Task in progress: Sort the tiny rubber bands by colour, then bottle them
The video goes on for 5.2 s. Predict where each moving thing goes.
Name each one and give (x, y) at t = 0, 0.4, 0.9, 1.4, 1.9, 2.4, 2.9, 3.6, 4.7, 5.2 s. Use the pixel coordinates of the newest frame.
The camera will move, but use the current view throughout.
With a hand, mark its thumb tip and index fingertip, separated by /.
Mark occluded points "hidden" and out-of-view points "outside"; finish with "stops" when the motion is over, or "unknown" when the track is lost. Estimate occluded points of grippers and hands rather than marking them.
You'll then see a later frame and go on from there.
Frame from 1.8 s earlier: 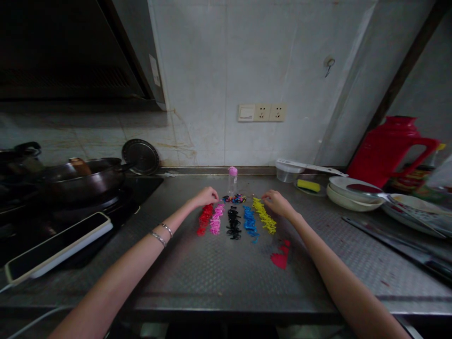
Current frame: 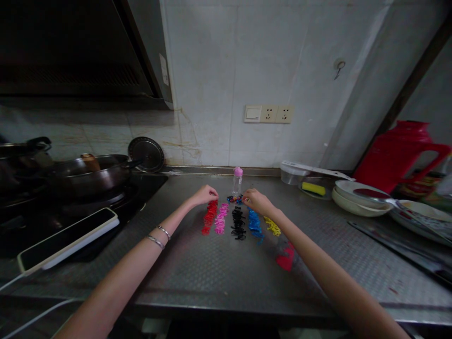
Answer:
left hand: (217, 198)/(219, 200) (221, 200)/(224, 200) (230, 203)/(228, 203) (226, 199)/(227, 200) (246, 206)/(247, 206) (244, 209)/(247, 209) (230, 203)/(231, 203) (219, 197)/(220, 198) (230, 199)/(231, 201) (227, 196)/(227, 197)
right hand: (244, 201)/(243, 202) (241, 207)/(239, 207) (255, 204)/(254, 205) (260, 206)/(259, 207) (262, 202)/(260, 202) (256, 199)/(253, 199) (252, 199)/(250, 200) (264, 198)/(263, 198) (268, 199)/(267, 200) (248, 199)/(245, 197)

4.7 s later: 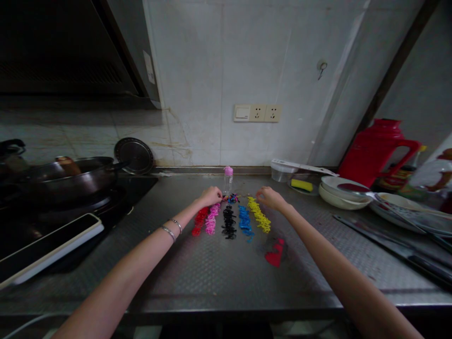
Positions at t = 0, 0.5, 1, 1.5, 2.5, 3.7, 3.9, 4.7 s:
left hand: (221, 199)/(222, 201) (217, 196)/(218, 197) (220, 196)/(222, 196) (220, 195)/(221, 195) (214, 201)/(217, 201) (211, 193)/(212, 195) stops
right hand: (258, 198)/(257, 198) (238, 198)/(235, 196) (224, 199)/(222, 197) (225, 197)/(225, 198) (231, 197)/(230, 198) stops

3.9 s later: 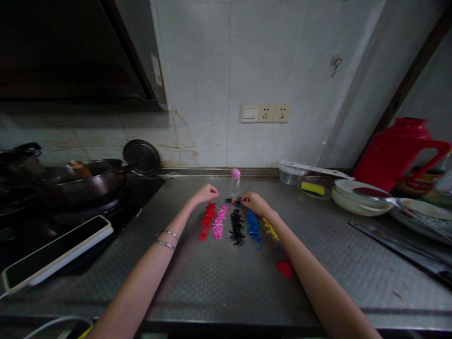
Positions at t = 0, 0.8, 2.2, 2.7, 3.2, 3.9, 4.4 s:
pink rubber band: hidden hidden (231, 194) (233, 194) (219, 192) (224, 207) hidden
left hand: (218, 195)/(219, 198) (217, 193)/(218, 196) (230, 199)/(231, 195) (233, 197)/(235, 199) (219, 194)/(221, 194) (220, 208)/(225, 208) (222, 204)/(226, 204)
right hand: (243, 203)/(242, 203) (242, 200)/(241, 202) (238, 193)/(239, 191) (235, 194)/(236, 192) unknown

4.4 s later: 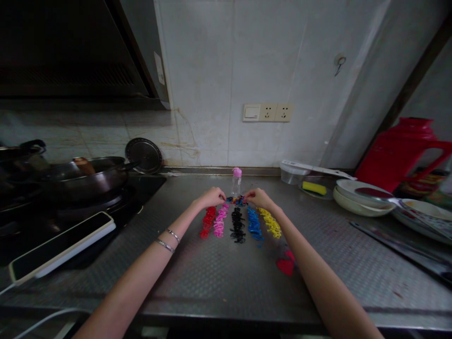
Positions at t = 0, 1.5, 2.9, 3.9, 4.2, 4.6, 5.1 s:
black rubber band: hidden hidden (241, 197) (243, 199) (238, 205) (236, 207) hidden
left hand: (223, 203)/(227, 203) (232, 202)/(235, 203) (238, 199)/(239, 199) (242, 200)/(244, 201) (236, 205)/(238, 207) stops
right hand: (247, 200)/(244, 201) (250, 205)/(247, 205) (255, 205)/(251, 207) (253, 201)/(249, 201) (255, 204)/(252, 203) (253, 207)/(251, 208) (250, 206)/(247, 207)

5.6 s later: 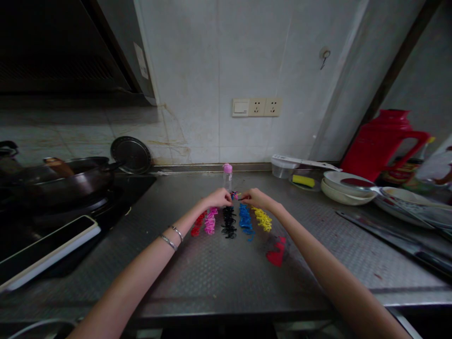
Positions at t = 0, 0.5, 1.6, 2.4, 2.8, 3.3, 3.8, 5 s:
yellow rubber band: hidden hidden hidden hidden (236, 193) (246, 193) (242, 189) (249, 194)
left hand: (232, 205)/(231, 206) (229, 204)/(232, 206) (238, 202)/(240, 204) (211, 193)/(211, 195) (216, 194)/(216, 196) (221, 195)/(223, 195) (237, 196)/(237, 193) (226, 206)/(229, 205)
right hand: (243, 202)/(240, 203) (242, 202)/(240, 203) (251, 198)/(248, 199) (245, 194)/(237, 190) (242, 194)/(236, 192) (252, 193)/(246, 191) (248, 189)/(241, 186) (254, 195)/(248, 194)

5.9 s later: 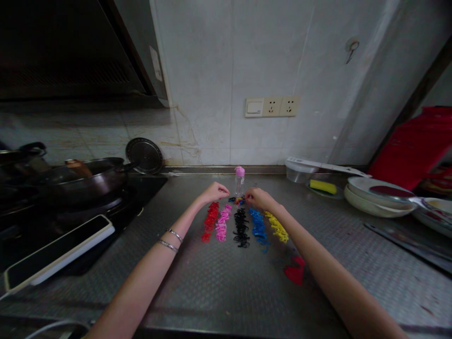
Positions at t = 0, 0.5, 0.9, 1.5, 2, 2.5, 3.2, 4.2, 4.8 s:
left hand: (228, 195)/(230, 195) (227, 197)/(229, 197) (228, 201)/(230, 201) (227, 196)/(230, 197) (250, 210)/(253, 210) (234, 194)/(235, 196) (224, 192)/(226, 194) (233, 201)/(235, 202) (228, 199)/(230, 201)
right hand: (248, 200)/(246, 201) (255, 200)/(250, 201) (258, 207)/(254, 209) (257, 200)/(252, 202) (255, 199)/(251, 200) (252, 202)/(249, 203) (251, 197)/(245, 196) (252, 194)/(249, 193) (250, 198)/(248, 197)

